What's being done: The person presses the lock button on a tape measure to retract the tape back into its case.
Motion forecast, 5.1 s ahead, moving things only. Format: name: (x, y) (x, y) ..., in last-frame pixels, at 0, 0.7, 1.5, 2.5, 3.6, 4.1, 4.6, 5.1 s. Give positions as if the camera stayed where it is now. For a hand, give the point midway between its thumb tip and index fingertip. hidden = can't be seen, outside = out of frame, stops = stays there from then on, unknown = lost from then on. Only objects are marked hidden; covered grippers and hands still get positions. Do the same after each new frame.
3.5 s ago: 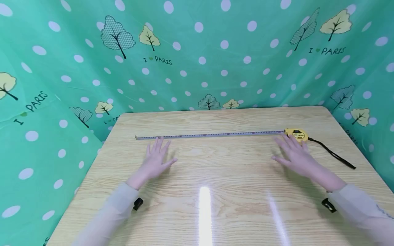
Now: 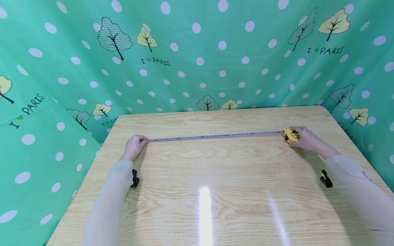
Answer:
yellow tape measure: (292, 136) (298, 136) (305, 138) (309, 140) (308, 150) stops
left hand: (143, 141) (140, 142) (131, 143) (128, 142) (123, 147) (123, 148) (126, 146) (128, 146)
right hand: (290, 136) (295, 137) (300, 139) (304, 148) (303, 159) (305, 162) (302, 157) (304, 152)

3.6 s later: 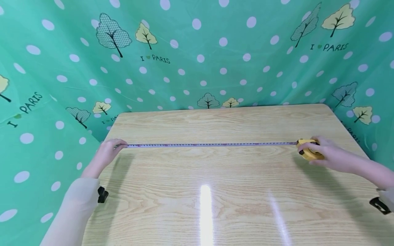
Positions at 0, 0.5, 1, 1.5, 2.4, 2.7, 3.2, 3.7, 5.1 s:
yellow tape measure: (310, 150) (310, 151) (308, 150) (310, 149) (311, 149) (309, 149) (306, 149) (304, 150) (300, 153)
left hand: (122, 146) (123, 147) (126, 145) (127, 145) (129, 145) (131, 146) (135, 145) (139, 144) (145, 146)
right hand: (305, 159) (306, 161) (303, 156) (306, 151) (306, 151) (305, 151) (302, 151) (300, 152) (295, 154)

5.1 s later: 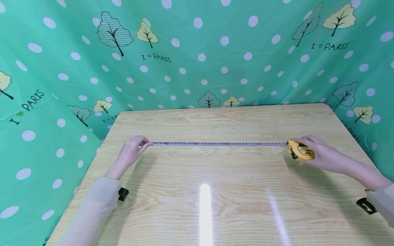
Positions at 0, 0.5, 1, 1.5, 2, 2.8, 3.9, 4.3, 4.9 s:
yellow tape measure: (301, 151) (298, 152) (296, 151) (295, 151) (293, 151) (289, 152) (283, 151) (281, 151) (277, 151)
left hand: (147, 144) (152, 145) (156, 145) (157, 145) (160, 146) (165, 146) (170, 146) (171, 146) (173, 147)
right hand: (296, 153) (293, 153) (291, 153) (289, 153) (287, 153) (284, 153) (278, 153) (276, 153) (272, 153)

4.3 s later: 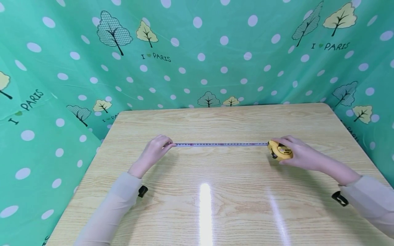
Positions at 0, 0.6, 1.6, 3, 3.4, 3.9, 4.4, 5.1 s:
yellow tape measure: (281, 151) (277, 151) (271, 151) (263, 152) (261, 152) (260, 152) (258, 152) (255, 152)
left hand: (171, 146) (173, 147) (177, 146) (185, 147) (188, 147) (190, 147) (192, 147) (195, 147)
right hand: (276, 152) (272, 153) (266, 153) (258, 153) (256, 153) (254, 153) (253, 153) (250, 154)

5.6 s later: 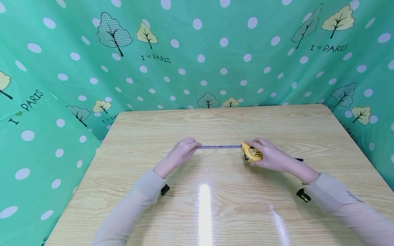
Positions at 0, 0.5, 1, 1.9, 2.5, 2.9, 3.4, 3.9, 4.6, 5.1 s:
yellow tape measure: (252, 153) (250, 153) (249, 153) (244, 153) (241, 154) (239, 154) (237, 154) (236, 155) (234, 156) (232, 156)
left hand: (198, 148) (201, 148) (203, 148) (207, 149) (210, 150) (212, 151) (212, 151) (214, 152) stops
right hand: (247, 154) (244, 154) (243, 154) (238, 155) (235, 155) (233, 155) (231, 156) (230, 156) (227, 157) (227, 158)

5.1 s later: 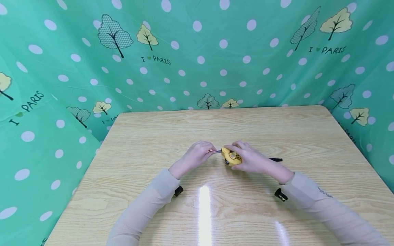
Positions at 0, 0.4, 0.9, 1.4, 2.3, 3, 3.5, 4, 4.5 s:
yellow tape measure: (232, 156) (231, 158) (230, 159) (230, 159) (237, 158) (245, 155) (249, 154) stops
left hand: (214, 154) (215, 154) (215, 155) (216, 155) (205, 151) (195, 151) (191, 152) (188, 152) (187, 153)
right hand: (226, 158) (225, 159) (225, 160) (224, 161) (233, 160) (240, 157) (245, 155) stops

